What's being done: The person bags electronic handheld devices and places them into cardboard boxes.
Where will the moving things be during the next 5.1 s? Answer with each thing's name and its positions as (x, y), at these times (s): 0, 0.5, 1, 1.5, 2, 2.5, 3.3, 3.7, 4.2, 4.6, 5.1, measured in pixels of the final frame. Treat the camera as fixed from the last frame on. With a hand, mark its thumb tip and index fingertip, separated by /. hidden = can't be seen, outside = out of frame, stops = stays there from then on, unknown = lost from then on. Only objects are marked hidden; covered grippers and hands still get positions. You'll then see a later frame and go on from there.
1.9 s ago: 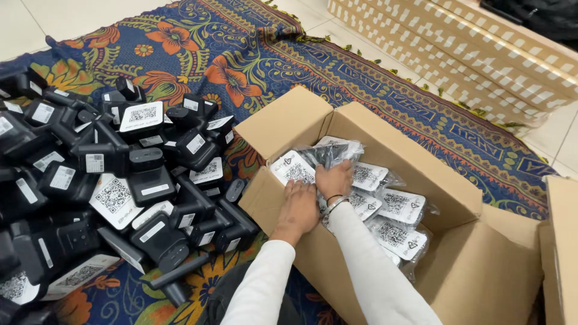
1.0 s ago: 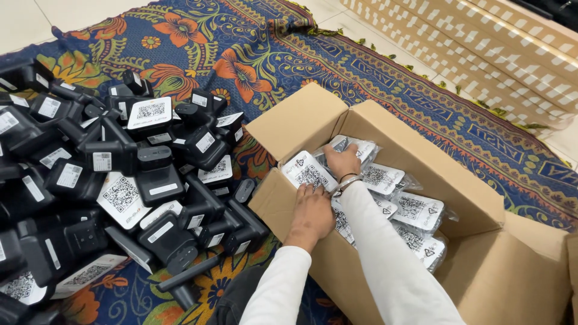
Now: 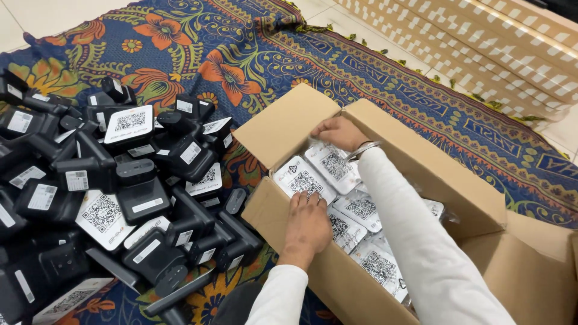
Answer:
left hand: (324, 214)/(321, 203) (323, 215)/(320, 207) (323, 217)/(320, 207) (321, 216)/(319, 207) (272, 206)/(269, 192) outside outside unknown
right hand: (320, 136)/(318, 136) (349, 154)/(366, 171) (337, 167)/(334, 164) (328, 172)/(353, 168) (300, 181)/(326, 159) outside outside outside outside outside (116, 285)/(110, 269)

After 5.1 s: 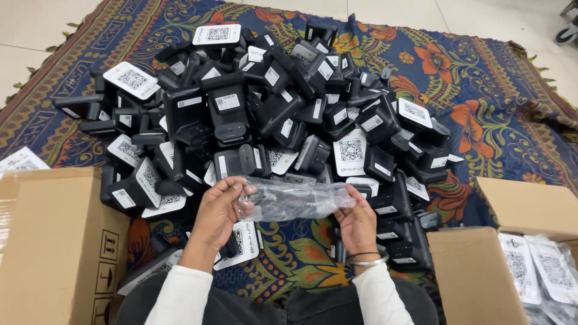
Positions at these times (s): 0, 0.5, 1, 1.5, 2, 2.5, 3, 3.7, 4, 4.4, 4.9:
clear plastic bag: (294, 200) (269, 227) (290, 242) (300, 227) (291, 211) (287, 211) (268, 200) (282, 220) (277, 226) (255, 242) (286, 215)
black device with white QR face: (312, 155) (312, 155) (312, 155) (312, 155) (312, 155) (312, 155) (312, 155) (325, 162) (357, 187) (292, 229) (293, 219)
left hand: (238, 185)/(244, 183) (267, 204)/(271, 198) (292, 227)/(277, 198) (286, 228)/(263, 235) (255, 204)/(260, 211) (262, 213)/(265, 204) (247, 201)/(249, 190) (252, 195)/(261, 194) (270, 200)/(262, 208) (257, 197)/(265, 199) (300, 234)/(302, 225)
right hand: (353, 199)/(350, 186) (294, 234)/(296, 211) (305, 234)/(297, 231) (328, 211)/(319, 207) (319, 216)/(314, 213) (304, 234)/(302, 228) (306, 217)/(305, 203) (335, 170)/(347, 153) (371, 214)/(364, 194) (309, 242)/(301, 219) (308, 236)/(304, 226)

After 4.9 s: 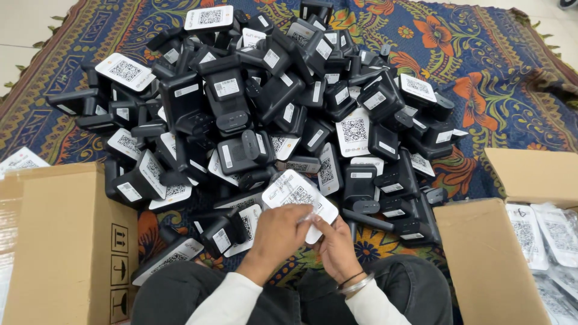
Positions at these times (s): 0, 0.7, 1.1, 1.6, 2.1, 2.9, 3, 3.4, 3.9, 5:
clear plastic bag: (294, 199) (314, 194) (313, 201) (300, 197) (276, 180) (310, 208) (314, 210) (306, 218) (300, 198) (453, 240)
black device with white QR face: (300, 202) (314, 188) (312, 187) (288, 181) (262, 161) (312, 195) (316, 197) (310, 210) (308, 198) (489, 255)
left hand: (308, 216)/(310, 207) (350, 251)/(352, 243) (294, 186)/(301, 187) (289, 191)/(294, 188) (265, 174)/(271, 173) (300, 230)/(290, 213) (298, 228)/(290, 217) (297, 217)/(288, 213) (289, 218)/(292, 209) (451, 256)/(450, 243)
right hand: (316, 218)/(312, 208) (328, 226)/(319, 208) (329, 213)/(323, 198) (343, 206)/(341, 199) (333, 234)/(332, 228) (316, 227)/(321, 230) (316, 222)/(327, 221) (312, 221)/(317, 197) (319, 223)/(314, 201) (462, 276)/(457, 260)

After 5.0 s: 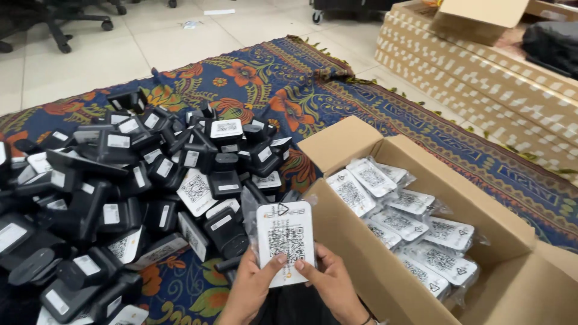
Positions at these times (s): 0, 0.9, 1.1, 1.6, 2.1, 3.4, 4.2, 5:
clear plastic bag: (280, 239) (400, 210) (412, 183) (394, 171) (393, 165) hidden hidden hidden
black device with white QR face: (285, 242) (403, 210) (416, 183) (395, 171) (393, 165) hidden hidden hidden
left hand: (281, 254)/(282, 241) (401, 229)/(397, 210) (401, 210)/(399, 189) (394, 215)/(388, 188) (390, 215)/(385, 190) outside outside outside
right hand: (297, 264)/(294, 251) (423, 224)/(419, 214) (431, 195)/(432, 186) (410, 173)/(411, 166) (409, 165)/(417, 177) outside outside outside

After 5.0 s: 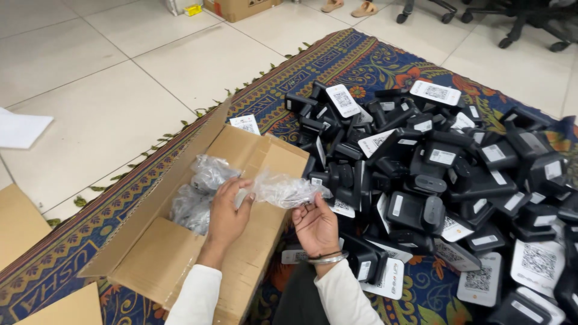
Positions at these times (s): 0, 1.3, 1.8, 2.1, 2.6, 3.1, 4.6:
clear plastic bag: (284, 190) (476, 274) (476, 268) (508, 281) (496, 278) (484, 293) (451, 294)
left hand: (250, 197)/(251, 185) (434, 261)/(428, 261) (444, 275)/(452, 286) (506, 320)/(513, 288) (474, 265)/(477, 265) (479, 282)/(460, 278) (451, 267)/(451, 276)
right hand: (321, 194)/(313, 194) (553, 321)/(532, 306) (453, 303)/(462, 293) (485, 316)/(481, 308) outside outside outside

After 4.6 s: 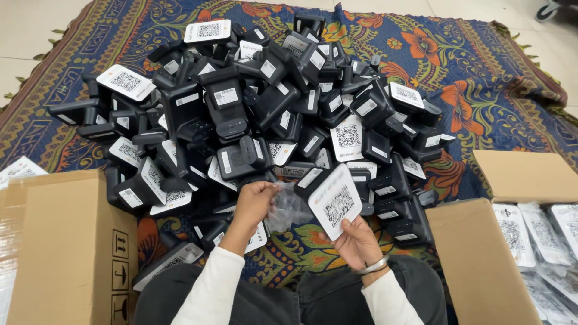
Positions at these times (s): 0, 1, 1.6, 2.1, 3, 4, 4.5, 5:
clear plastic bag: (287, 208) (269, 193) (305, 170) (298, 184) (319, 192) (313, 209) (310, 204) (317, 214)
black device with white QR face: (332, 200) (308, 214) (320, 200) (305, 207) (324, 197) (310, 197) (298, 186) (318, 201)
left hand: (277, 186)/(281, 193) (306, 208)/(306, 205) (292, 195)/(285, 181) (317, 212)/(304, 188) (346, 234)/(345, 232) (316, 215)/(316, 209) (300, 203)/(304, 199) (322, 228)/(320, 218)
right hand: (345, 218)/(337, 204) (321, 225)/(318, 215) (330, 223)/(328, 209) (314, 230)/(319, 216) (336, 222)/(331, 212) (321, 220)/(318, 215) (399, 219)/(387, 241) (333, 234)/(330, 228)

